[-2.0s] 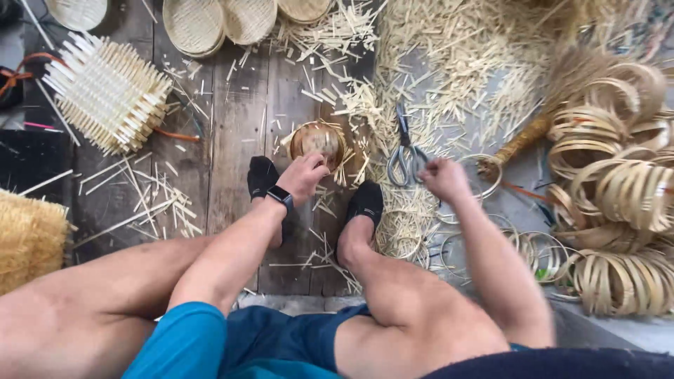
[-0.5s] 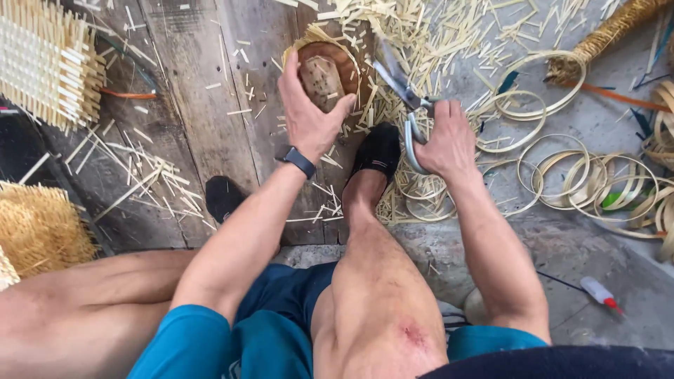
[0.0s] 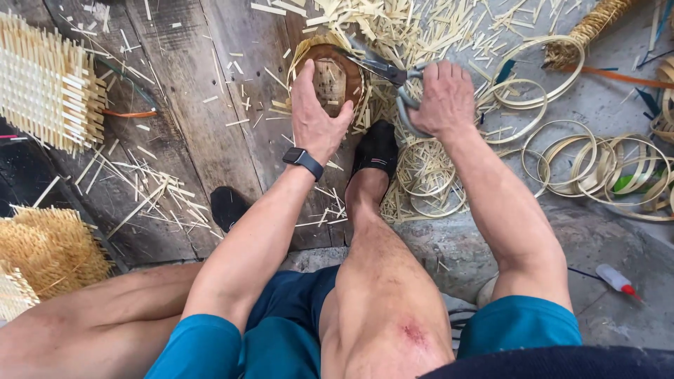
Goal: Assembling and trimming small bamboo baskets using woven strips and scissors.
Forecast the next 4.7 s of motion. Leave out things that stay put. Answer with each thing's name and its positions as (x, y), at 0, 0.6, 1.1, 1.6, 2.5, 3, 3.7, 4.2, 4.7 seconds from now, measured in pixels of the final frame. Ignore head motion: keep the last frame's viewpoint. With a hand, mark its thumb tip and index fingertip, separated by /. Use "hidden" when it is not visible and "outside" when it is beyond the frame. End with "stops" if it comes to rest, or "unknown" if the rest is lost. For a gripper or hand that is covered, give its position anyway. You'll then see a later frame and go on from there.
grey-handled scissors: (398, 77) (398, 77) (399, 70) (400, 87) (388, 76) (380, 75) (380, 75) (380, 72) (402, 65)
round wooden mold with block handle: (330, 80) (329, 85) (325, 82) (329, 87) (329, 86) (324, 90) (320, 85) stops
small round bamboo basket: (327, 76) (326, 84) (324, 81) (328, 85) (329, 85) (324, 90) (320, 85) stops
left hand: (347, 104)/(306, 61) (325, 115)/(337, 64) (338, 119)/(332, 68) (343, 111)/(309, 58) (338, 119)/(322, 62) (333, 110)/(307, 60) (339, 106)/(318, 61) (330, 114)/(339, 73) (332, 113)/(296, 48)
right hand: (409, 94)/(429, 81) (418, 90)/(437, 84) (415, 83)/(438, 72) (405, 109)/(435, 86) (395, 97)/(423, 76) (399, 89)/(422, 75) (388, 91)/(415, 67) (396, 91)/(419, 70) (404, 87)/(429, 77)

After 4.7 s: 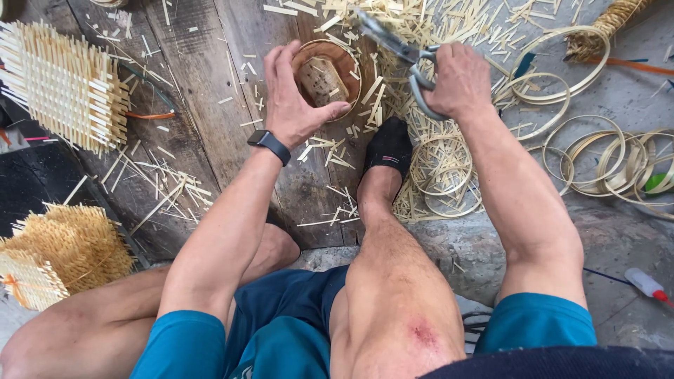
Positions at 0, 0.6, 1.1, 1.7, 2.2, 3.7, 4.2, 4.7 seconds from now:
grey-handled scissors: (411, 55) (466, 32) (466, 14) stops
round wooden mold with block handle: (324, 80) (331, 85) (344, 99) (332, 80) (347, 90) (364, 106) (315, 80) (312, 77)
small round bamboo basket: (324, 80) (332, 83) (343, 93) (332, 83) (330, 70) hidden hidden hidden
left hand: (339, 107)/(301, 40) (299, 45)/(293, 45) (333, 54)/(333, 49) (308, 95)/(316, 94) (322, 75)/(318, 71) outside (242, 60)/(215, 39) (96, 84)/(55, 70)
right hand: (416, 79)/(443, 67) (452, 73)/(486, 51) (370, 81)/(373, 81) (360, 86)/(362, 87) (336, 98)/(362, 85) (367, 105)/(362, 96) (348, 85)/(342, 78) (359, 89)/(355, 91)

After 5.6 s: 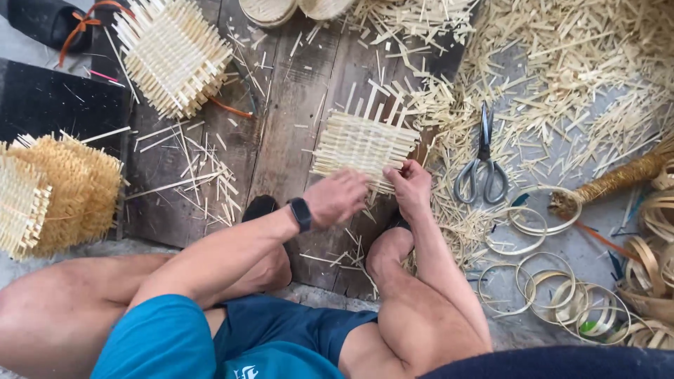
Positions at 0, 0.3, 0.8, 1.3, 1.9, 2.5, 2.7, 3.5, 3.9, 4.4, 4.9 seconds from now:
thin bamboo hoop: hidden hidden hidden hidden (418, 190) (400, 216) (405, 185) (387, 178) (411, 170) (377, 154) (376, 149)
left hand: (363, 208)/(363, 189) (335, 153)/(328, 142) (330, 150)/(319, 130) (325, 122)/(305, 97) (405, 152)/(414, 151) (401, 124)/(399, 175) (391, 127)/(397, 162) (368, 128)/(359, 146) (379, 132)/(377, 124) (348, 140)/(347, 135) (349, 138)/(345, 130)
right hand: (387, 168)/(392, 163) (386, 170)/(393, 167) (445, 172)/(455, 171) (490, 236)/(494, 239) (440, 182)/(468, 157) (414, 183)/(412, 177) (420, 179)/(427, 174) (436, 154)/(432, 173) (457, 160)/(469, 149) (407, 154)/(415, 148) (406, 149)/(414, 147)

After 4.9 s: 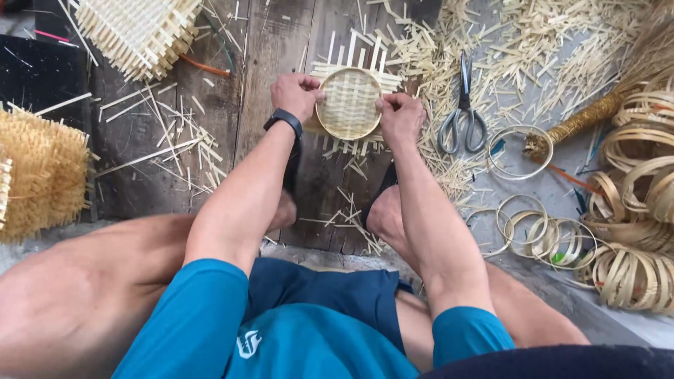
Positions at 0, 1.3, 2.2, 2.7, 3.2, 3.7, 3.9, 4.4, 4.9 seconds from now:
grey-handled scissors: (463, 108) (463, 108) (463, 108) (463, 108) (459, 117) (428, 117) (427, 113) (437, 113) (436, 115)
round wooden mold with block handle: hidden hidden hidden (355, 110) (372, 99) (374, 114) (370, 110) (375, 110) (375, 117)
woven bamboo mat: (350, 103) (350, 101) (346, 110) (369, 108) (395, 91) (392, 104) (390, 99) (396, 98) (396, 105)
thin bamboo hoop: (350, 103) (351, 103) (343, 110) (360, 111) (380, 98) (379, 111) (376, 107) (381, 106) (381, 113)
left hand: (321, 93)/(316, 85) (353, 65)/(357, 66) (349, 86)/(350, 71) (349, 148)/(356, 140) (381, 123)/(394, 88) (385, 133)/(384, 86) (384, 131)/(383, 84) (379, 126)/(383, 82) (374, 129)/(391, 89)
right hand: (381, 100)/(387, 99) (339, 129)/(334, 133) (457, 75)/(458, 80) (453, 144)/(465, 135) (433, 158)/(444, 147) (418, 148)/(438, 136) (424, 146)/(437, 130) (422, 141)/(443, 132) (418, 139)/(441, 131)

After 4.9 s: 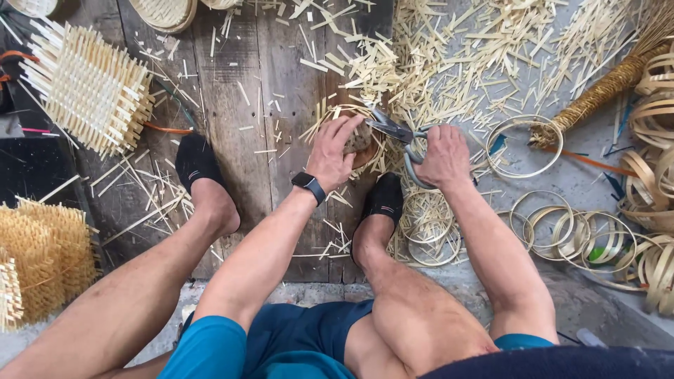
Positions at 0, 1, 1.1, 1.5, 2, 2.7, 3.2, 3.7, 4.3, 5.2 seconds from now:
grey-handled scissors: (403, 135) (399, 132) (404, 135) (403, 135) (406, 137) (396, 131) (398, 131) (448, 111) stops
round wooden mold with block handle: (354, 137) (351, 137) (350, 137) (347, 137) (347, 138) (349, 139) (350, 142) (347, 147) (355, 146) (355, 156)
left hand: (349, 154)/(354, 112) (363, 156)/(345, 114) (364, 158)/(338, 113) (361, 162)/(344, 112) (350, 161)/(350, 122) (355, 164)/(365, 139) (353, 168)/(365, 148) (338, 115)/(334, 112) (336, 119)/(337, 118) (335, 136)/(335, 129)
right hand: (406, 150)/(432, 136) (410, 145)/(430, 134) (422, 148)/(435, 140) (418, 148)/(433, 140) (424, 150)/(436, 145) (409, 147)/(430, 133) (414, 144)/(430, 130) (435, 145)/(463, 126) (377, 155)/(372, 152) (347, 161)/(369, 148)

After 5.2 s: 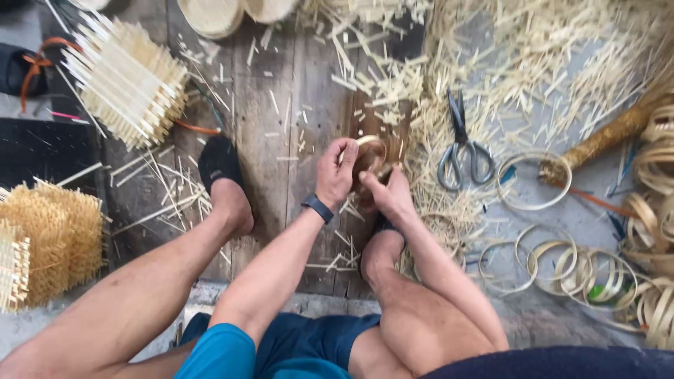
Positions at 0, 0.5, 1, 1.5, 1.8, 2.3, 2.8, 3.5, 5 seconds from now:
round wooden mold with block handle: (371, 168) (408, 170) (379, 166) (343, 152) (341, 150) (341, 150) (341, 150) hidden hidden
woven bamboo mat: (365, 156) (328, 142) hidden hidden hidden hidden hidden hidden hidden
thin bamboo hoop: (365, 156) (328, 142) hidden hidden hidden hidden hidden hidden hidden
woven bamboo mat: hidden hidden hidden (94, 73) (84, 68) (99, 68) (34, 32) (346, 140) (348, 134)
left hand: (356, 146)/(356, 140) (316, 122)/(315, 120) (354, 117)/(348, 145) (218, 100)/(194, 72) (152, 114)/(108, 86) (154, 109)/(128, 90) outside (316, 151)/(310, 141) (376, 142)/(382, 152)
right hand: (363, 172)/(385, 162) (424, 175)/(406, 173) (404, 182)/(386, 166) (371, 163)/(364, 154) (374, 164)/(369, 167) (377, 166)/(371, 172) (394, 156)/(385, 155) (373, 158)/(379, 151) (403, 154)/(405, 146)

